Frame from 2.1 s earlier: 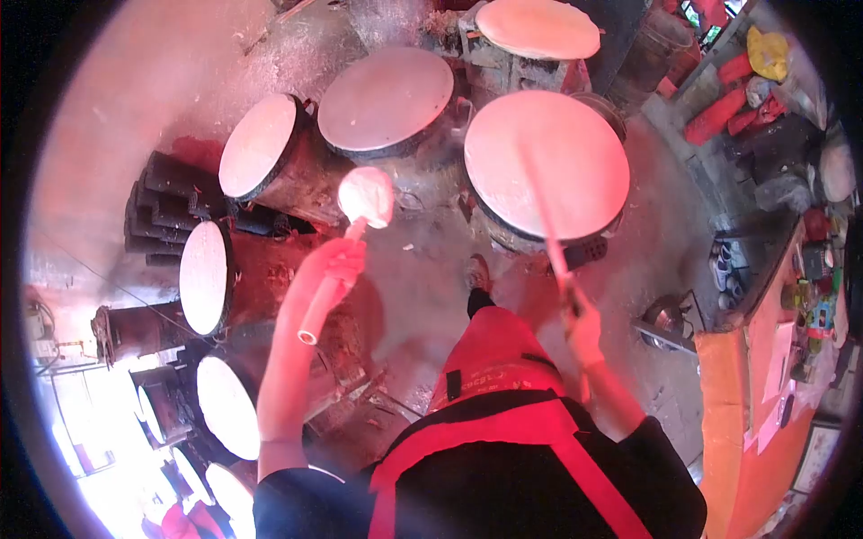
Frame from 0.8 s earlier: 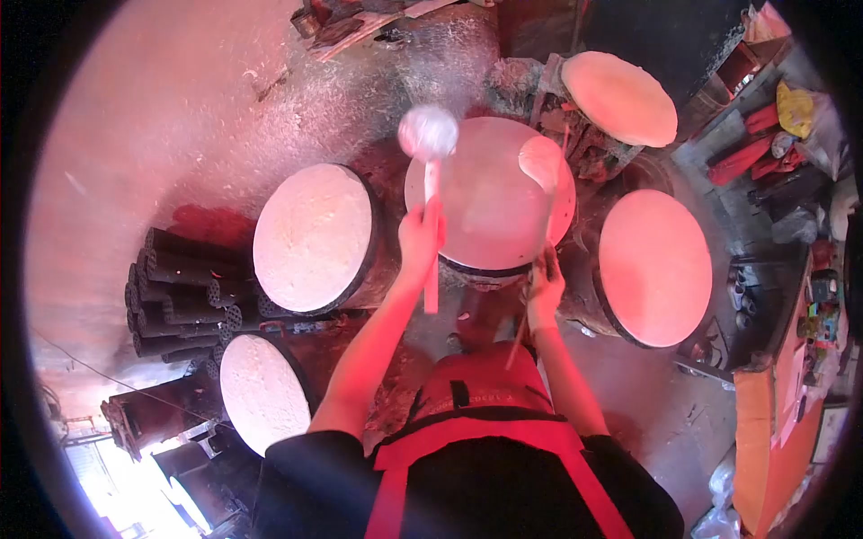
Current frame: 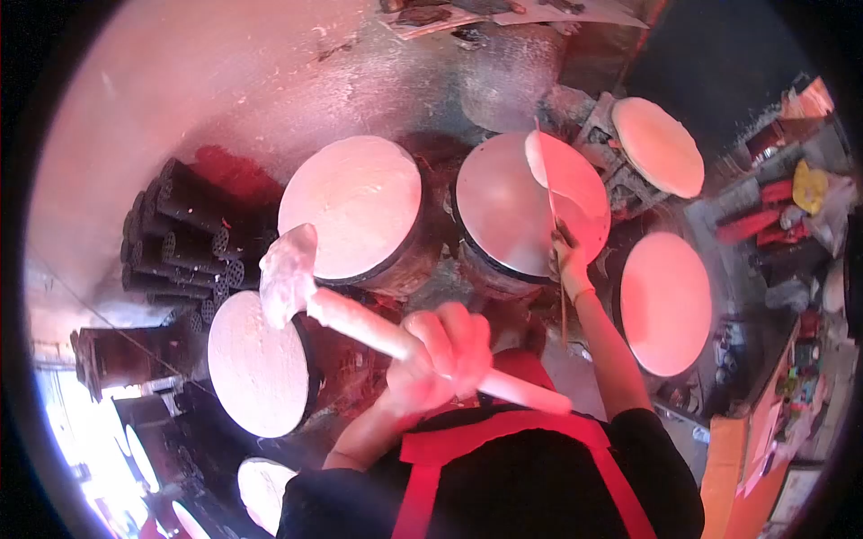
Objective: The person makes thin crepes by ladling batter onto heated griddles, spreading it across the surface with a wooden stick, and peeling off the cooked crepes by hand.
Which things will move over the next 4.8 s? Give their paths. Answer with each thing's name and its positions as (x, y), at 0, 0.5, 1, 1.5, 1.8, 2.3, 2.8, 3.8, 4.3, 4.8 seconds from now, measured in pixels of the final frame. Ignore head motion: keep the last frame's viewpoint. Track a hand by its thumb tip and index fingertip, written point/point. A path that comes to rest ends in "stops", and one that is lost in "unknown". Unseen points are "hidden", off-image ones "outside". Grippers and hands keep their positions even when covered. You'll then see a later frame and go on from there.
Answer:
metal ladle with white handle: (384, 337) (588, 447) (742, 436) (744, 413) (769, 380) (740, 385) (378, 446) (415, 444) (499, 410) (522, 388)
long flat wooden spreading stick: (554, 226) (573, 226) (577, 212) (580, 218) (605, 207) (629, 265) (543, 299) (530, 318) (601, 293) (602, 272)
left hand: (430, 343)/(433, 376) (709, 517)/(771, 445) (799, 407)/(814, 395) (795, 411)/(811, 380) (813, 379)/(818, 356) (759, 383)/(750, 399) (406, 437)/(406, 428) (443, 441)/(441, 435) (526, 404)/(523, 403) (534, 392)/(533, 389)
right hand: (555, 231)/(557, 218) (578, 233)/(573, 219) (586, 225)/(581, 221) (599, 227)/(588, 221) (620, 221)/(612, 222) (641, 271)/(628, 261) (542, 327)/(531, 317) (537, 335)/(534, 321) (610, 313)/(605, 304) (600, 269)/(602, 253)

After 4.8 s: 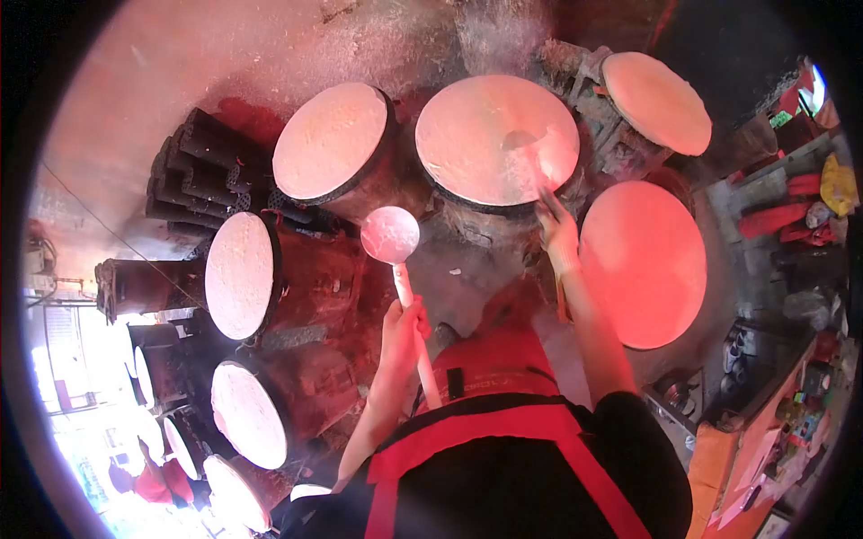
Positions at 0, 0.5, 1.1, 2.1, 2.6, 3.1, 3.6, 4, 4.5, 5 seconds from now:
metal ladle with white handle: (405, 290) (411, 291) (441, 202) (363, 334) (291, 406) (296, 493) (324, 525) outside outside outside
long flat wooden spreading stick: (546, 202) (546, 210) (539, 236) (480, 233) (326, 287) (209, 366) (206, 381) (166, 464) (230, 524) (263, 526)
thin round crepe: (248, 414) (248, 414) (248, 414) (248, 414) (248, 414) (248, 414) (254, 412) (214, 451) (231, 508) (237, 490)
left hand: (417, 297)/(420, 295) (419, 298)/(423, 297) (444, 201)/(442, 210) (370, 328)/(369, 335) (291, 399)/(293, 402) (292, 487)/(293, 486) (321, 525)/(319, 520) outside outside outside
right hand: (543, 199)/(546, 181) (538, 229)/(546, 216) (532, 258)/(535, 241) (499, 262)/(497, 240) (350, 306)/(356, 307) (215, 370)/(218, 364) (212, 384)/(215, 376) (170, 459)/(165, 452) (209, 513)/(209, 511) (248, 508)/(244, 509)

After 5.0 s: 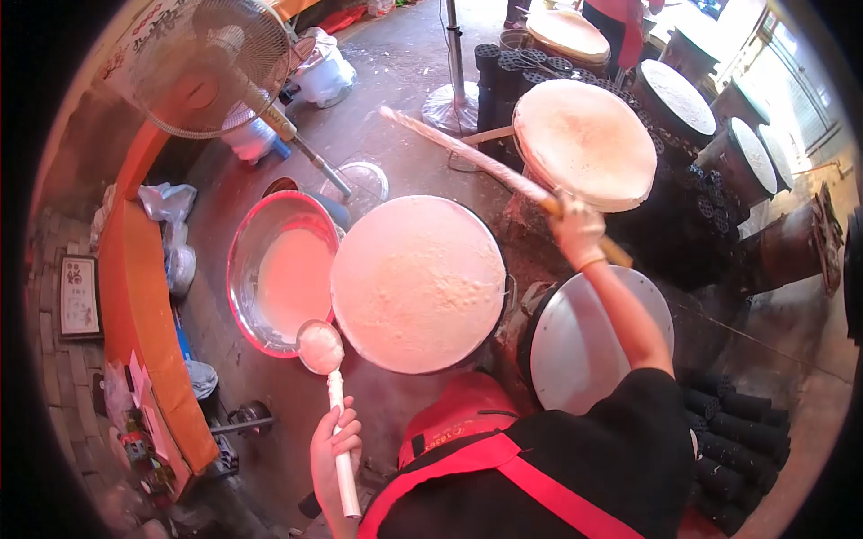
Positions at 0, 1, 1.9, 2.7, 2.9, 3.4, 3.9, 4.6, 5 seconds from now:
metal ladle with white handle: (337, 404) (365, 496) (355, 488) (327, 478) (297, 458) (244, 307) (252, 278) (228, 281) (94, 295)
long flat wooden spreading stick: (512, 181) (367, 504) (353, 498) (317, 489) (277, 463) (275, 277) (287, 301) (267, 314) (155, 289)
left hand: (333, 405)/(347, 397) (366, 496)/(371, 492) (357, 490)/(362, 484) (330, 481)/(335, 474) (294, 451)/(302, 455) (246, 301)/(247, 301) (249, 275)/(251, 270) (229, 279)/(231, 278) (95, 293)/(100, 291)
right hand: (555, 205)/(561, 194) (526, 387)/(533, 378) (506, 395)/(506, 390) (393, 440)/(386, 430) (314, 467)/(286, 446) (273, 279)/(281, 273) (289, 336)/(295, 323) (287, 350)/(278, 321) (193, 330)/(169, 309)

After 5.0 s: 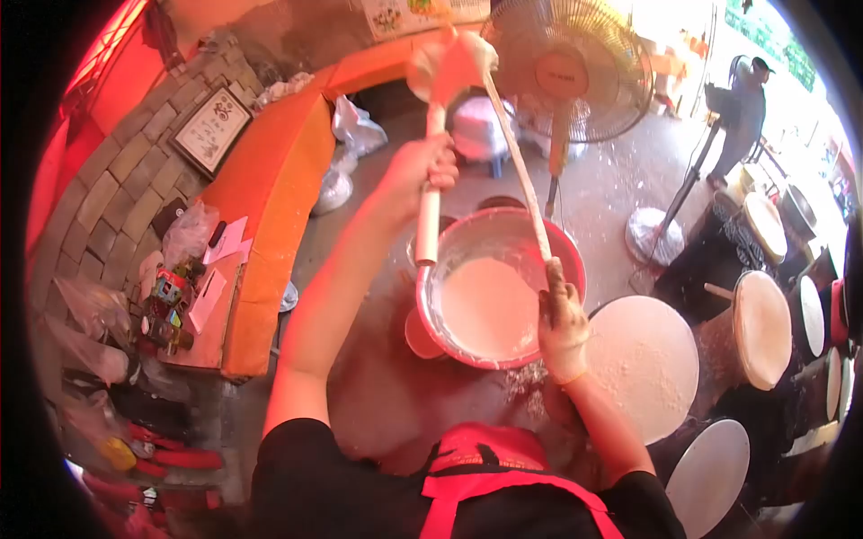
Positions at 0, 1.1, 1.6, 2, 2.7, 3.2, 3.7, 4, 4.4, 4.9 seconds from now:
metal ladle with white handle: (437, 135) (733, 504) (724, 537) hidden (661, 502) (658, 497) (697, 523) outside outside outside
long flat wooden spreading stick: (535, 222) outside outside outside (717, 510) (710, 508) (710, 521) (704, 538) outside outside
left hand: (446, 135)/(451, 141) (730, 513)/(728, 506) outside/(726, 533) unknown
right hand: (546, 298)/(554, 260) outside outside outside/(692, 536) (721, 509)/(718, 506) (714, 507)/(720, 503) (704, 529)/(712, 521) outside outside outside

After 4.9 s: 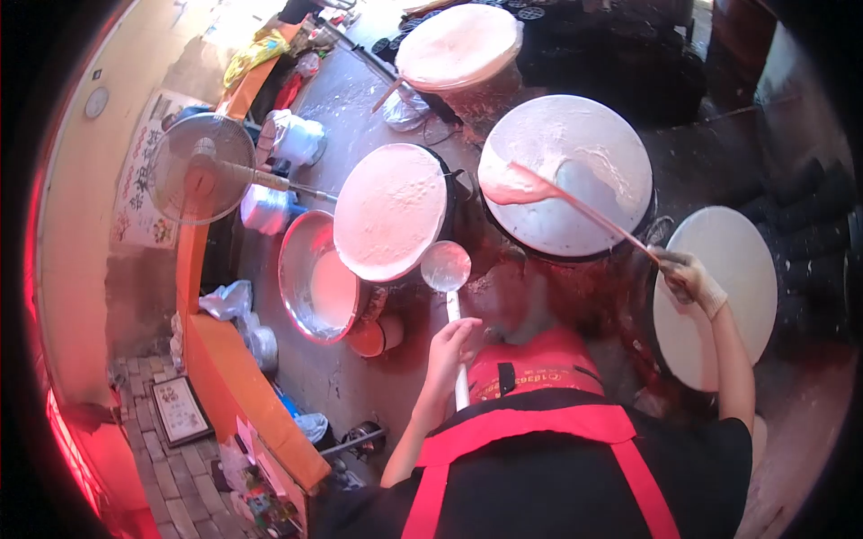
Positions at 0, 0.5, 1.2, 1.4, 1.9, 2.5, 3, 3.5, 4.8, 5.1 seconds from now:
metal ladle with white handle: (454, 317) (387, 311) (337, 343) (344, 346) (393, 343) (448, 336) (445, 326) (450, 310) (375, 361) (317, 376)
long flat wooden spreading stick: (623, 236) (570, 321) (481, 274) (479, 263) (509, 287) (585, 263) (571, 264) (578, 266) (491, 283) (347, 272)
left hand: (466, 318)/(480, 321) (395, 316)/(405, 324) (344, 351)/(354, 354) (351, 355)/(361, 358) (400, 350)/(412, 355) (438, 331)/(458, 334) (448, 324)/(457, 327) (458, 307)/(462, 309) (375, 358)/(383, 359) (317, 373)/(324, 371)
right hand: (663, 261)/(653, 250) (569, 365)/(560, 345) (474, 284)/(487, 271) (475, 265)/(484, 256) (517, 284)/(514, 284) (578, 255)/(579, 244) (572, 264)/(580, 248) (579, 280)/(584, 264) (509, 311)/(512, 290) (374, 284)/(376, 271)

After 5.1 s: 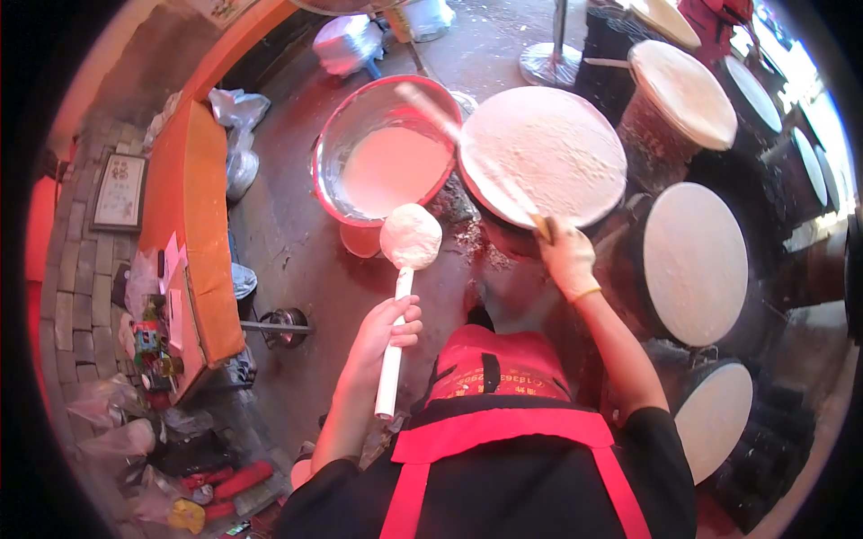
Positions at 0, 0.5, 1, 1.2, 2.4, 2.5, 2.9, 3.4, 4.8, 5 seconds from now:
metal ladle with white handle: (402, 296) (364, 189) (483, 111) (521, 98) (514, 52) (475, 56) (357, 174) (366, 221) (403, 320) (398, 310)
long flat wooden spreading stick: (512, 191) (579, 69) (767, 99) (744, 135) (552, 194) (545, 191) (526, 179) (544, 181) (584, 159) (563, 208)
thin round crepe: (543, 158) (559, 111) (695, 67) (687, 93) stops
left hand: (406, 294)/(418, 295) (368, 187)/(377, 191) (482, 109)/(495, 114) (516, 97)/(531, 103) (505, 73)/(506, 70) (471, 73)/(477, 79) (370, 176)/(364, 188) (384, 220)/(380, 227) (418, 303)/(423, 299) (414, 291)/(420, 289)
right hand: (539, 231)/(549, 220) (579, 76)/(590, 81) (749, 87)/(749, 95) (731, 121)/(731, 126) (546, 202)/(560, 193) (544, 201)/(556, 191) (528, 171)/(542, 163) (548, 191)/(556, 178) (588, 163)/(581, 155) (585, 218)/(575, 208)

